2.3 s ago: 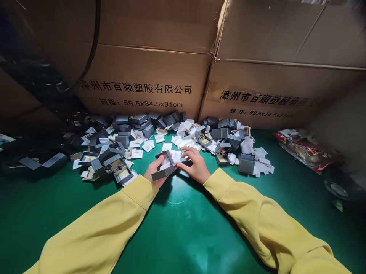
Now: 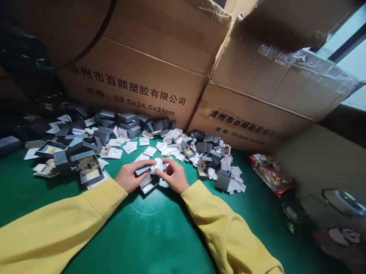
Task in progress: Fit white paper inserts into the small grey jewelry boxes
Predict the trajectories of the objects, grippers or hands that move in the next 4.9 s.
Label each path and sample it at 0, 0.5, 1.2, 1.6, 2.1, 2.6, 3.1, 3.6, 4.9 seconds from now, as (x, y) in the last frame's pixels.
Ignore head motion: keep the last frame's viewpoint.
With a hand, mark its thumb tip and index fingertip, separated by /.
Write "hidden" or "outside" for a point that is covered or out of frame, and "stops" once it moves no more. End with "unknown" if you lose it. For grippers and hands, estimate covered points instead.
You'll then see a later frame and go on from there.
small grey jewelry box: (146, 178) (151, 170) (152, 169) (152, 166) (153, 166) stops
left hand: (150, 172)/(155, 163) (151, 173)/(154, 159) (155, 176)/(154, 154) (154, 174)/(152, 152) (155, 174)/(154, 152) (155, 174)/(155, 152) (154, 174)/(154, 152) (156, 175)/(156, 153) (157, 175)/(160, 160)
right hand: (156, 173)/(160, 163) (163, 167)/(167, 157) (156, 177)/(157, 164) (156, 178)/(159, 170) (158, 179)/(158, 175) (157, 178)/(156, 174) (157, 177)/(156, 171) (164, 167)/(161, 166) (159, 176)/(160, 166)

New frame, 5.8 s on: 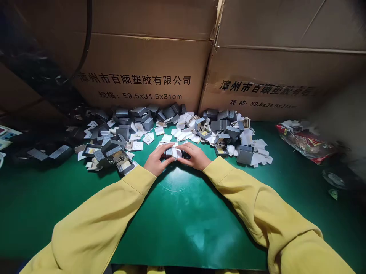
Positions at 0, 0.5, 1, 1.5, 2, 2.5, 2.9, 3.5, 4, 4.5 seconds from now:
small grey jewelry box: (173, 153) (172, 153) (172, 154) (173, 154) (173, 156) (173, 156) (173, 158) (179, 159) stops
white paper insert: (176, 153) (175, 152) (175, 153) (176, 153) (175, 155) (175, 155) (175, 156) (182, 159) stops
left hand: (175, 158)/(175, 145) (174, 158)/(175, 145) (175, 158)/(175, 146) (174, 158)/(175, 145) (174, 159)/(178, 147) (174, 159)/(178, 146) (173, 159)/(178, 148) (177, 164)/(181, 152) stops
right hand: (178, 159)/(175, 150) (179, 159)/(177, 154) (183, 162)/(177, 156) (182, 163)/(177, 157) (181, 169)/(177, 163) (180, 169)/(176, 164) (179, 169)/(178, 165) (186, 167)/(183, 166) (183, 166)/(181, 156) (184, 163)/(180, 155)

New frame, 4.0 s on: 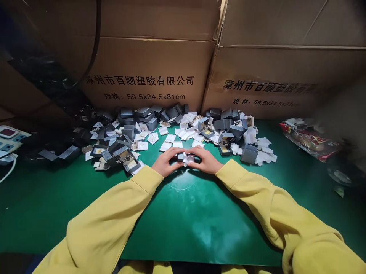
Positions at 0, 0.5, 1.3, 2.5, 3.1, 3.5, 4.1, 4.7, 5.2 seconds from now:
right hand: (189, 164)/(186, 154) (190, 161)/(185, 153) (187, 165)/(187, 162) (185, 171)/(183, 160) (188, 168)/(183, 162) (189, 162)/(186, 154) (190, 158)/(187, 154) (189, 156)/(187, 158) (189, 156)/(187, 158)

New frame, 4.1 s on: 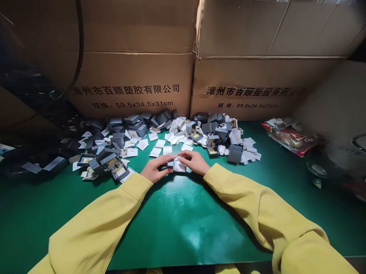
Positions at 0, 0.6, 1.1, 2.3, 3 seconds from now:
right hand: (178, 162)/(176, 158) (177, 161)/(176, 162) (178, 160)/(176, 162) (176, 161)/(180, 166) (179, 167)/(176, 163)

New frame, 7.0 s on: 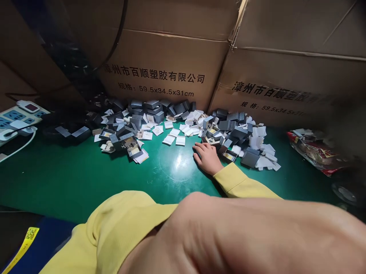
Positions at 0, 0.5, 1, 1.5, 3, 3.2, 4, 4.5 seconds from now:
small grey jewelry box: (132, 147) (132, 147) (132, 147) (133, 145) (175, 135) (177, 138) (186, 147) (188, 148)
white paper insert: (181, 141) (181, 141) (181, 141) (181, 141) (184, 141) (185, 140) (186, 146) (187, 148)
right hand: (194, 154)/(192, 148) (194, 154)/(192, 148) (199, 150)/(201, 150) (196, 151)/(196, 153) (182, 141)/(181, 141) (184, 138)/(183, 139) (188, 147)/(186, 147) (186, 147)/(187, 149)

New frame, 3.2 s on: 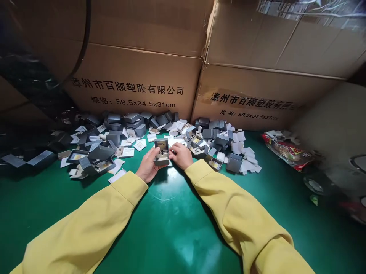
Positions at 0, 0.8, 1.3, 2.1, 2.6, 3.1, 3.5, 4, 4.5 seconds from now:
small grey jewelry box: (162, 153) (172, 162) (174, 162) (174, 161) (173, 162) stops
white paper insert: (171, 153) (172, 161) (174, 162) hidden hidden hidden hidden hidden (168, 166)
left hand: (160, 148)/(164, 147) (169, 156)/(175, 152) (170, 156)/(176, 151) (170, 156)/(175, 152) (170, 156)/(175, 152) (171, 157)/(175, 152) (171, 157)/(175, 151) (172, 157)/(176, 150) (168, 156)/(172, 151)
right hand: (170, 151)/(169, 152) (174, 161)/(172, 161) (172, 161)/(173, 164) (173, 161)/(175, 163) (173, 160)/(174, 161) (174, 161)/(174, 162) (172, 161)/(175, 163) (172, 161)/(173, 162) (171, 162)/(171, 157)

